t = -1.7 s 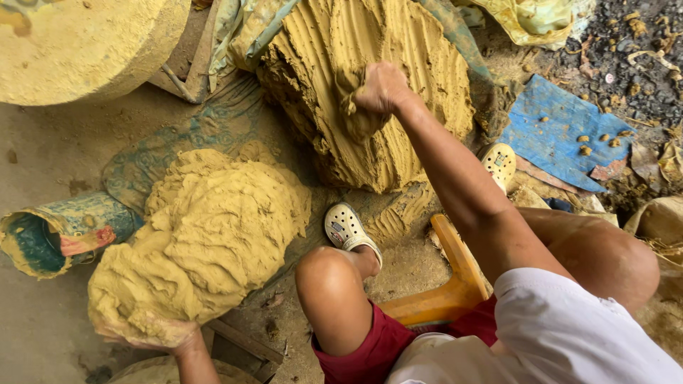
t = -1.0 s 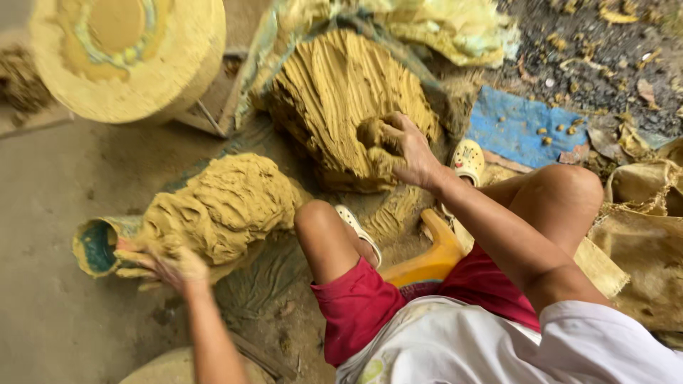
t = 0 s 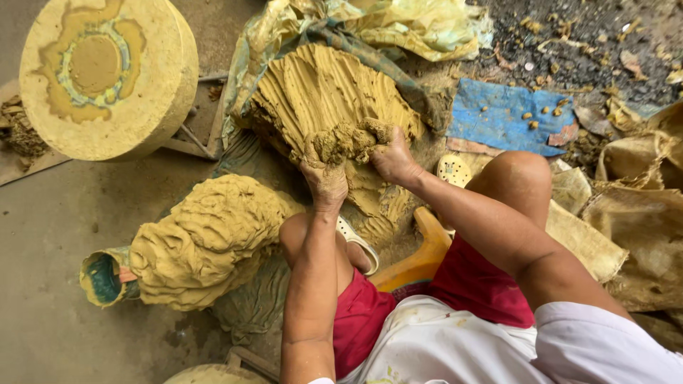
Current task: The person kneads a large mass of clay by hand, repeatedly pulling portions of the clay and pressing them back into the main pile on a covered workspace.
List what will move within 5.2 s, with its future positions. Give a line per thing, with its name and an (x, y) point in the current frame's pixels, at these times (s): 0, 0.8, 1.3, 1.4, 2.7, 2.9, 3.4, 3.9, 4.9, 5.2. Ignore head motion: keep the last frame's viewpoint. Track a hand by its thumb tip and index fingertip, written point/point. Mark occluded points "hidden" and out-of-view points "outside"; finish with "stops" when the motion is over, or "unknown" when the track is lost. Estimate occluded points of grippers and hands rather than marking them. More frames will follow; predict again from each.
lump of yellow clay: (348, 147) (353, 151) (321, 149) (333, 157) (344, 144) (352, 150) (336, 145) (355, 139) (357, 153) (347, 147)
left hand: (344, 156)/(310, 136) (322, 155)/(297, 132) (293, 145)/(285, 136) (296, 149)/(291, 139) (288, 157)/(296, 134) (315, 168)/(298, 130) (308, 147)/(306, 131) (325, 168)/(282, 129) (342, 151)/(321, 121) (322, 139)/(322, 149)
right hand: (374, 153)/(386, 123) (362, 137)/(386, 108) (356, 151)/(348, 90) (348, 176)/(342, 111) (358, 130)/(380, 107) (358, 120)/(365, 112) (353, 165)/(358, 96) (366, 122)/(397, 99) (352, 133)/(359, 112) (348, 143)/(347, 101)

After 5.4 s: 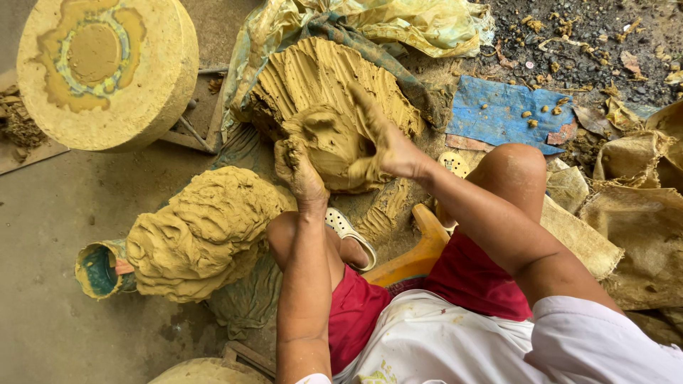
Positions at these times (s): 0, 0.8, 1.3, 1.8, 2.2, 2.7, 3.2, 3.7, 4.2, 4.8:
lump of yellow clay: (329, 144) (355, 143) (353, 146) (331, 143) (346, 145) (355, 149) (310, 145) (300, 146) (305, 147) (299, 151)
left hand: (302, 149)/(307, 152) (335, 149)/(293, 128) (338, 146)/(332, 135) (305, 146)/(302, 133) (312, 143)/(316, 126) (328, 163)/(323, 125) (275, 148)/(281, 135) (276, 149)/(274, 140) (284, 149)/(287, 156) (258, 158)/(273, 133)
right hand: (346, 170)/(357, 86) (373, 134)/(386, 112) (357, 148)/(352, 122) (354, 170)/(356, 108) (355, 143)/(383, 110) (364, 141)/(361, 113) (381, 105)/(377, 78) (334, 174)/(330, 152) (339, 175)/(339, 157) (386, 137)/(382, 135)

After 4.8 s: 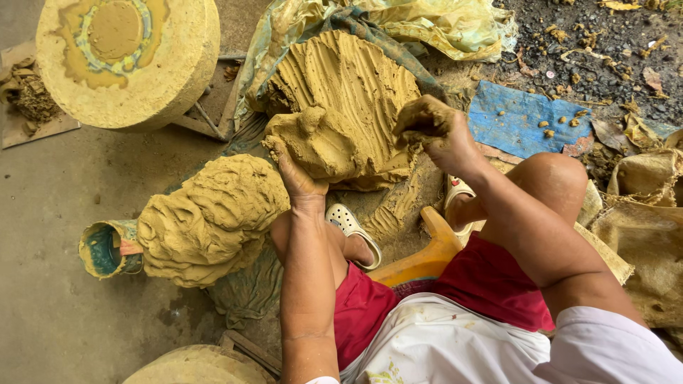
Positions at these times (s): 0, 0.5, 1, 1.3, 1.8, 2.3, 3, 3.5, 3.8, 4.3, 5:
lump of yellow clay: (315, 143) (320, 147) (323, 141) (321, 144) (329, 141) (323, 140) (360, 156) (342, 150) (344, 143) (364, 150) (339, 150)
left hand: (275, 147)/(290, 123) (293, 151)/(307, 119) (287, 142)/(301, 117) (284, 144)/(299, 120) (292, 139)/(308, 116) (290, 143)/(303, 120) (367, 165)/(328, 140) (318, 137)/(309, 125) (310, 149)/(325, 123) (326, 165)/(329, 119) (308, 138)/(303, 133)
right hand: (407, 135)/(403, 133) (457, 105)/(476, 78) (428, 105)/(405, 102) (470, 104)/(469, 91) (417, 108)/(427, 66) (372, 137)/(396, 76) (375, 171)/(369, 126) (371, 160)/(380, 71) (359, 178)/(365, 113) (372, 144)/(394, 117) (373, 151)/(376, 123)

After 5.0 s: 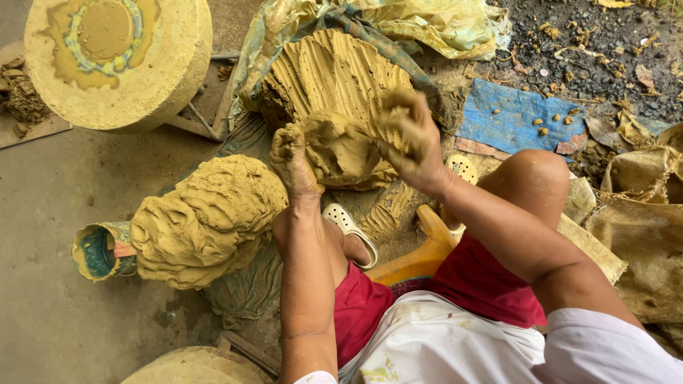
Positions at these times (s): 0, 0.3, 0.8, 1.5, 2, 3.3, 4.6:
lump of yellow clay: (335, 147) (333, 151) (335, 151) (326, 145) (349, 146) (353, 138) (350, 144)
left hand: (304, 136)/(299, 131) (298, 139)/(290, 126) (306, 138)/(300, 129) (290, 137)/(297, 121) (308, 138)/(321, 123) (323, 153)/(319, 135) (310, 145)/(317, 128)
right hand: (370, 148)/(372, 120) (374, 174)/(356, 157) (382, 180)/(362, 165) (497, 65)/(529, 17) (357, 175)/(361, 111) (365, 154)/(382, 111) (353, 161)/(363, 119)

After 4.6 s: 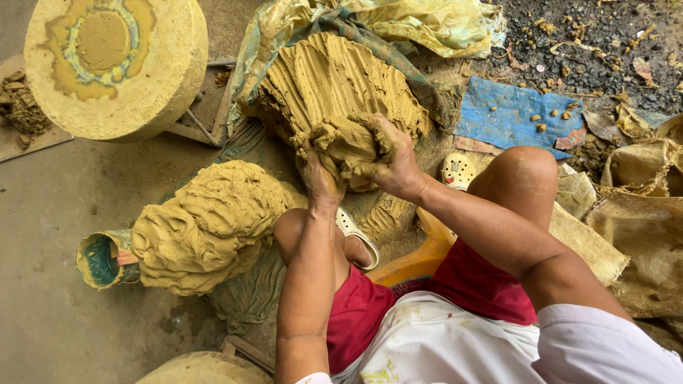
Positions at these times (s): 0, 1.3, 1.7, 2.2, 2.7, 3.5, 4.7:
lump of yellow clay: (345, 147) (344, 143) (371, 137) (350, 149) (351, 141) (353, 156) (366, 121)
left hand: (305, 149)/(313, 132) (301, 152)/(308, 134) (304, 150)/(299, 121) (323, 135)/(328, 132) (316, 150)/(331, 129) (324, 141)/(326, 140) (358, 146)/(328, 117)
right hand: (348, 164)/(357, 122) (348, 168)/(365, 105) (390, 127)/(391, 104) (386, 154)/(369, 75) (373, 153)/(395, 100) (384, 153)/(367, 72) (377, 130)/(397, 108)

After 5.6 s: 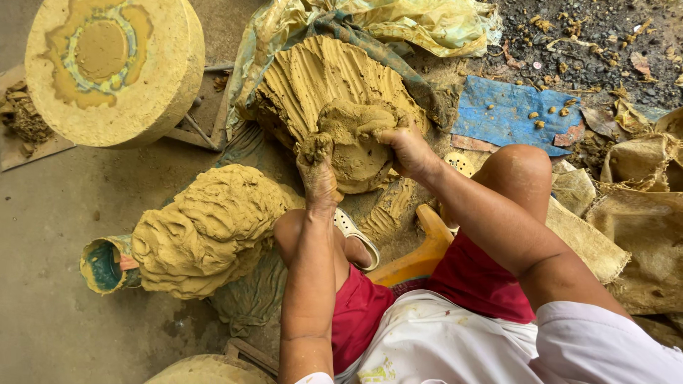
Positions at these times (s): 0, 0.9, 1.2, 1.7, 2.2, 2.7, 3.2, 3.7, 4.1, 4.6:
lump of yellow clay: (355, 144) (326, 139) (323, 141) (311, 140) (323, 149) (341, 154) (332, 152) (331, 153) (321, 150) (327, 153)
left hand: (330, 151)/(321, 135) (321, 142)/(313, 145) (314, 143)/(303, 140) (292, 139)/(288, 131) (295, 146)/(293, 129) (323, 145)/(317, 136) (316, 149)/(311, 146) (316, 152)/(310, 148) (298, 149)/(296, 137) (283, 153)/(300, 126)
right hand: (372, 136)/(363, 115) (349, 161)/(355, 140) (349, 167)/(342, 157) (376, 192)/(355, 178) (427, 196)/(407, 192) (350, 178)/(339, 134) (351, 169)/(352, 136) (350, 173)/(336, 145) (358, 192)/(330, 172) (367, 163)/(383, 125)

